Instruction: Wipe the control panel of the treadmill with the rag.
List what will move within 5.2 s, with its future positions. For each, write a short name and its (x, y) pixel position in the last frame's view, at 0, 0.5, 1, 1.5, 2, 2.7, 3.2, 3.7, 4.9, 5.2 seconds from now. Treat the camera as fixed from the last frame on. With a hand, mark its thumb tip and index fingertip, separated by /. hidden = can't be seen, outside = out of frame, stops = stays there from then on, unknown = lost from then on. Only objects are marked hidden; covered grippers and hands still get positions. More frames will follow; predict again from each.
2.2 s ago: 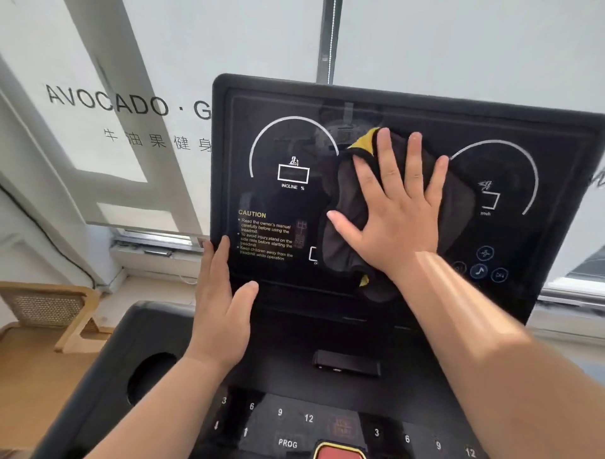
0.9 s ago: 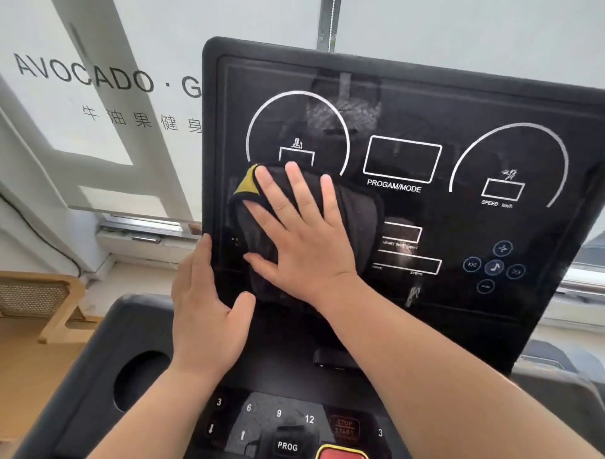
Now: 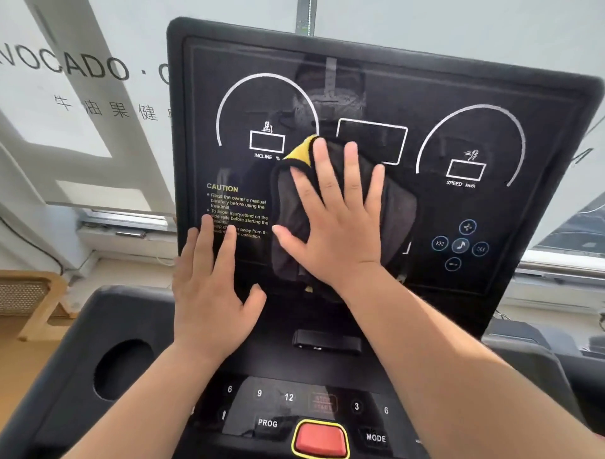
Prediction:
yellow and dark gray rag: (342, 216) (423, 257) (373, 214) (469, 174) (370, 205) (359, 164) (466, 221) (465, 223) (455, 286) (383, 267)
left hand: (255, 287)/(229, 231) (296, 289)/(294, 234) (295, 284)/(293, 234) (294, 268)/(292, 216) (291, 268)/(288, 220) (286, 265)/(286, 239) (354, 280)/(348, 222) (363, 327)/(354, 269) (291, 336)/(283, 282) (261, 333)/(246, 276)
right hand: (281, 222)/(301, 166) (365, 258)/(397, 210) (316, 218)/(333, 166) (403, 168)/(450, 110) (325, 209)/(321, 157) (307, 162)/(307, 109) (411, 219)/(416, 173) (405, 226)/(421, 176) (392, 293)/(416, 246) (319, 288)/(342, 229)

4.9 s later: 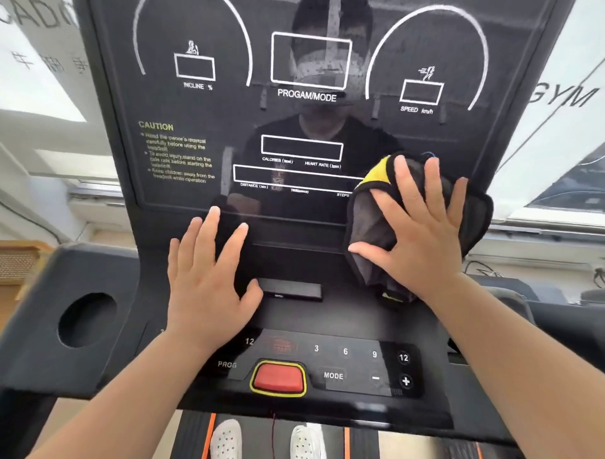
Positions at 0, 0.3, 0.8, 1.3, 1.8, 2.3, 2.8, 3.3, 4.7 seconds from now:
yellow and dark gray rag: (416, 227) (340, 209) (308, 213) (318, 161) (367, 228) (433, 126) (468, 146) (427, 171) (194, 126)
left hand: (250, 284)/(238, 230) (219, 281)/(201, 225) (201, 279)/(173, 225) (209, 275)/(176, 222) (275, 264)/(265, 201) (313, 260)/(295, 207) (333, 239)/(317, 180) (330, 237)/(317, 179) (146, 248)/(123, 190)
right hand: (353, 239)/(378, 187) (276, 234)/(296, 171) (255, 226)/(272, 176) (248, 173)/(280, 103) (323, 237)/(328, 196) (359, 123)/(405, 45) (414, 157)/(447, 83) (367, 183)/(380, 116) (129, 162)/(117, 84)

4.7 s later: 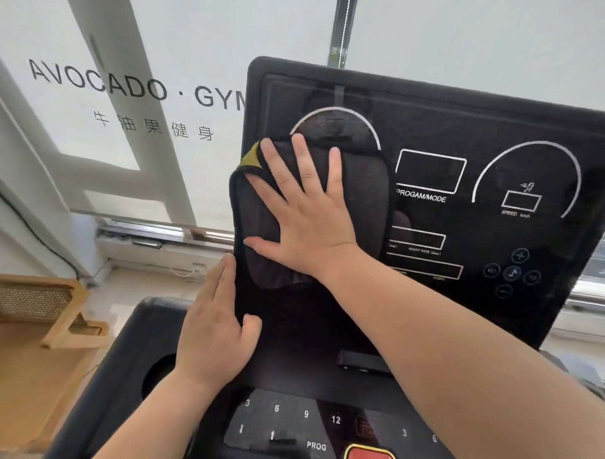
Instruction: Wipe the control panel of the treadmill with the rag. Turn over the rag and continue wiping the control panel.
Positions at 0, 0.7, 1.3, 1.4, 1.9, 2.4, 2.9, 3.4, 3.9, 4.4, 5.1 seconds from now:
yellow and dark gray rag: (310, 210) (320, 223) (298, 340) (294, 375) (307, 410) (287, 442) (325, 449) (272, 445) (265, 438) (300, 443) outside
left hand: (248, 315)/(232, 258) (224, 328)/(214, 274) (292, 298)/(331, 280) (303, 306)/(320, 305) (281, 366)/(271, 383) (239, 397)/(237, 392) (207, 388)/(218, 377) (196, 389)/(210, 356) (192, 375)/(213, 347) (197, 376)/(216, 358) (263, 402)/(263, 386)
right hand: (250, 237)/(253, 173) (254, 242)/(272, 179) (293, 287)/(306, 276) (307, 300)/(332, 292) (335, 370)/(329, 345) (287, 406)/(287, 373) (264, 447)/(303, 384) (208, 456)/(233, 387) (202, 436)/(223, 378) (246, 423)/(285, 374) (417, 450)/(441, 416)

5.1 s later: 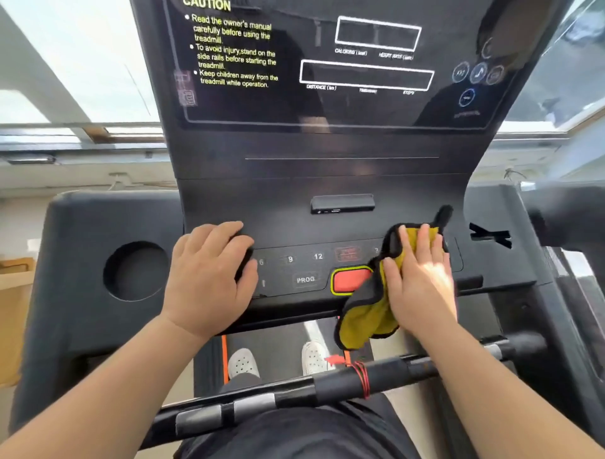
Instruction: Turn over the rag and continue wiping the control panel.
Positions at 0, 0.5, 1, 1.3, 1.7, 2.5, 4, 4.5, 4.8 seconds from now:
yellow and dark gray rag: (392, 282) (390, 286) (425, 283) (457, 261) (433, 280) (449, 269) (290, 280) (218, 209) (225, 105)
left hand: (248, 258)/(243, 247) (319, 259)/(304, 244) (336, 254)/(316, 241) (337, 254)/(317, 241) (338, 254)/(318, 241) (336, 255)/(321, 241) (164, 245)/(181, 230) (116, 183)/(137, 165) (120, 98)/(138, 65)
right hand: (389, 258)/(403, 232) (378, 297)/(376, 258) (397, 298)/(390, 255) (436, 258)/(445, 215) (421, 304)/(405, 267) (427, 260)/(432, 223) (244, 287)/(266, 230) (159, 202)/(150, 124) (194, 91)/outside

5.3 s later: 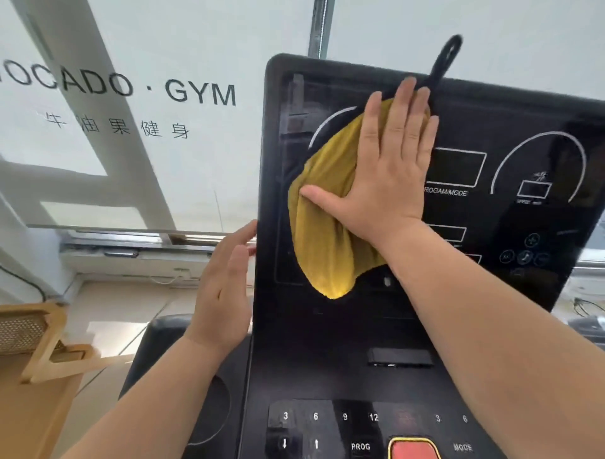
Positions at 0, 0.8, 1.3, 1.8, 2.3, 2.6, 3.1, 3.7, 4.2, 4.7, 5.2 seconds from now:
yellow and dark gray rag: (354, 194) (378, 194) (319, 275) (355, 157) (365, 286) (435, 183) (392, 278) (368, 217) (455, 274) (415, 265) (536, 200)
left hand: (238, 244)/(257, 218) (244, 233)/(261, 206) (239, 232)/(260, 211) (210, 233)/(264, 211) (275, 244)/(261, 213) (278, 242)/(260, 212) (292, 252)/(257, 217) (290, 269)/(256, 218) (343, 292)/(324, 240) (366, 316)/(344, 274) (418, 328)/(403, 276)
right hand: (303, 180)/(382, 93) (338, 187)/(389, 96) (293, 277)/(278, 215) (318, 169)/(321, 60) (337, 288)/(342, 218) (395, 170)/(463, 82) (363, 275)/(364, 218) (335, 203)/(370, 137) (422, 257)/(454, 195) (389, 261)/(397, 200) (500, 188)/(555, 117)

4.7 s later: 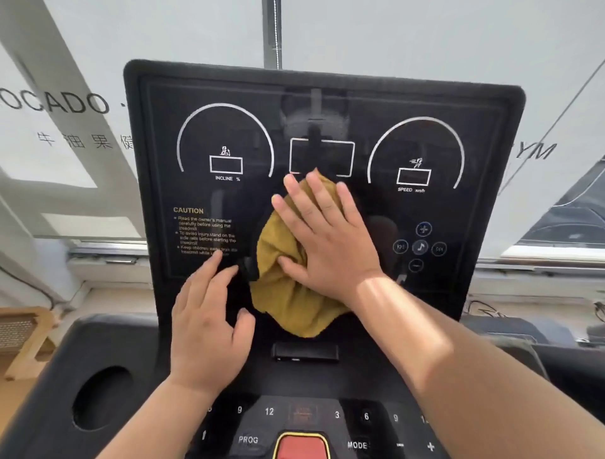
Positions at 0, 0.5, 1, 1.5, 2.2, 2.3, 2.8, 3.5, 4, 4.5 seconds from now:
yellow and dark gray rag: (304, 257) (420, 188) (359, 289) (442, 170) (452, 202) (441, 186) (419, 337) (377, 202) (414, 344) (413, 432)
left hand: (243, 308)/(232, 267) (302, 320)/(296, 269) (302, 316)/(296, 267) (316, 321)/(309, 284) (328, 314)/(315, 272) (327, 314)/(314, 273) (338, 315)/(324, 281) (325, 311)/(315, 297) (310, 358)/(303, 339) (349, 419)/(335, 382)
right hand: (281, 254)/(280, 193) (384, 177)/(426, 103) (335, 281)/(331, 229) (414, 148)/(460, 74) (422, 187)/(459, 120) (411, 165)/(462, 95) (406, 324)/(413, 274) (337, 196)/(354, 122) (378, 337)/(413, 273) (357, 414)/(379, 346)

